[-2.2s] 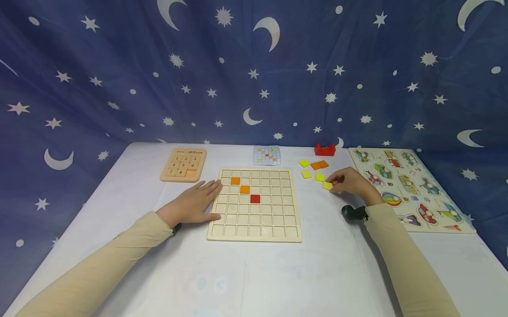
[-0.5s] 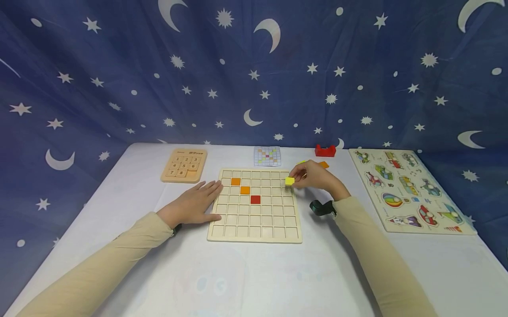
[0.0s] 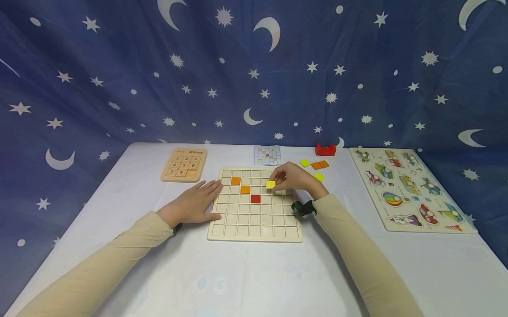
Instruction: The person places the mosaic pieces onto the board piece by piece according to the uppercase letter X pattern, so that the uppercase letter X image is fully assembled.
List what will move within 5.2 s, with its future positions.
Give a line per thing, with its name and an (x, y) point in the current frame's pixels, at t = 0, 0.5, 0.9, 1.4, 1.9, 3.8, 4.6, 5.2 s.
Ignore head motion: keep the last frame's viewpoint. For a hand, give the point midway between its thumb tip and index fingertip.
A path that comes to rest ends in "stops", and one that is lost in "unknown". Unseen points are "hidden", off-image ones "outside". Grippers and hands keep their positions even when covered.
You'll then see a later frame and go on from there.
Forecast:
right hand: (272, 188) (267, 190) (267, 191) (268, 191) (271, 187) (318, 177) (319, 181) (318, 182)

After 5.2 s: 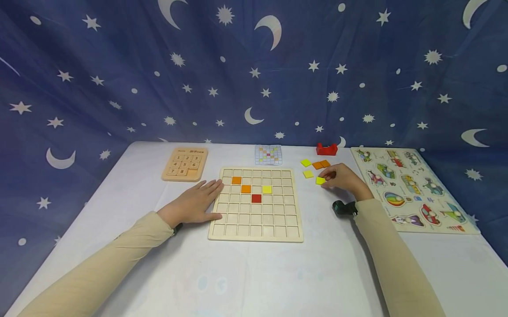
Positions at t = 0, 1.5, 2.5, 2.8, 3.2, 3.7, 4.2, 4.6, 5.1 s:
yellow square tile: (321, 180) (287, 178) (277, 181) stops
right hand: (320, 182) (286, 180) (277, 182) (278, 183) (278, 182) (287, 175) (310, 164) (310, 168) (306, 171)

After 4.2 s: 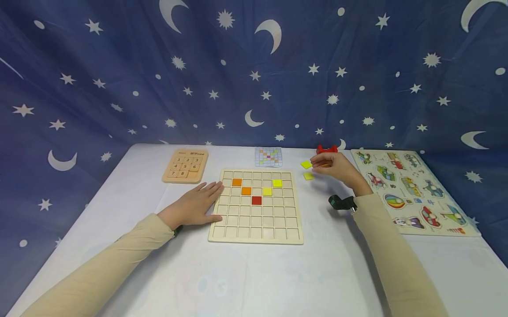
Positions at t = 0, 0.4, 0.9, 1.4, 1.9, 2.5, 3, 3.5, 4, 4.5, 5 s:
yellow square tile: (308, 176) (308, 176) (307, 176) (307, 178) (307, 178) (307, 179) (307, 178) (299, 177) (281, 184) (257, 198) (247, 206)
right hand: (310, 166) (310, 170) (306, 173) (307, 175) (308, 178) (308, 180) (308, 179) (301, 179) (282, 187) (260, 200) (248, 208)

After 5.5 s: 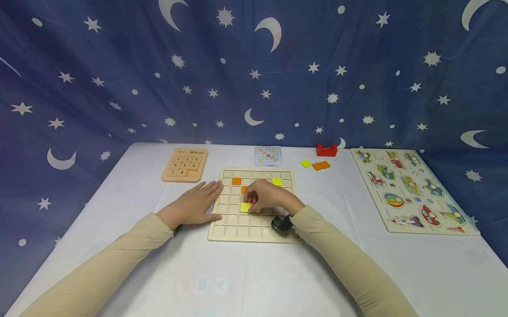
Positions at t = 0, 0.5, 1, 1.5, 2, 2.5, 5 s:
yellow square tile: (306, 164) (306, 164) (306, 164) (306, 164) (306, 164) (305, 163) (304, 175)
right hand: (246, 209) (248, 208) (261, 198) (282, 180) (303, 165) (305, 160) (302, 177)

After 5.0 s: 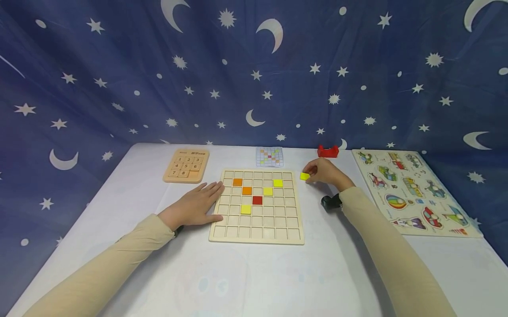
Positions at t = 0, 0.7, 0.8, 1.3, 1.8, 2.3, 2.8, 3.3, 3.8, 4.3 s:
yellow square tile: (305, 176) (306, 177) (306, 177) (303, 176) (285, 181) (258, 194) (239, 208) (234, 216) (234, 219) (233, 220)
right hand: (304, 178) (306, 178) (306, 178) (304, 178) (286, 183) (259, 196) (240, 210) (235, 218) (236, 220) (239, 218)

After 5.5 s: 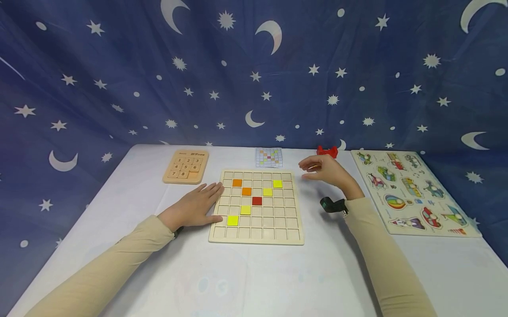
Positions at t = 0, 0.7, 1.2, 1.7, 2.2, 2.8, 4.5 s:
orange square tile: hidden (325, 165) (325, 166) (323, 172) (323, 172) (309, 177) (268, 210)
right hand: (300, 172) (323, 164) (323, 166) (323, 172) (323, 174) (311, 178) (269, 212)

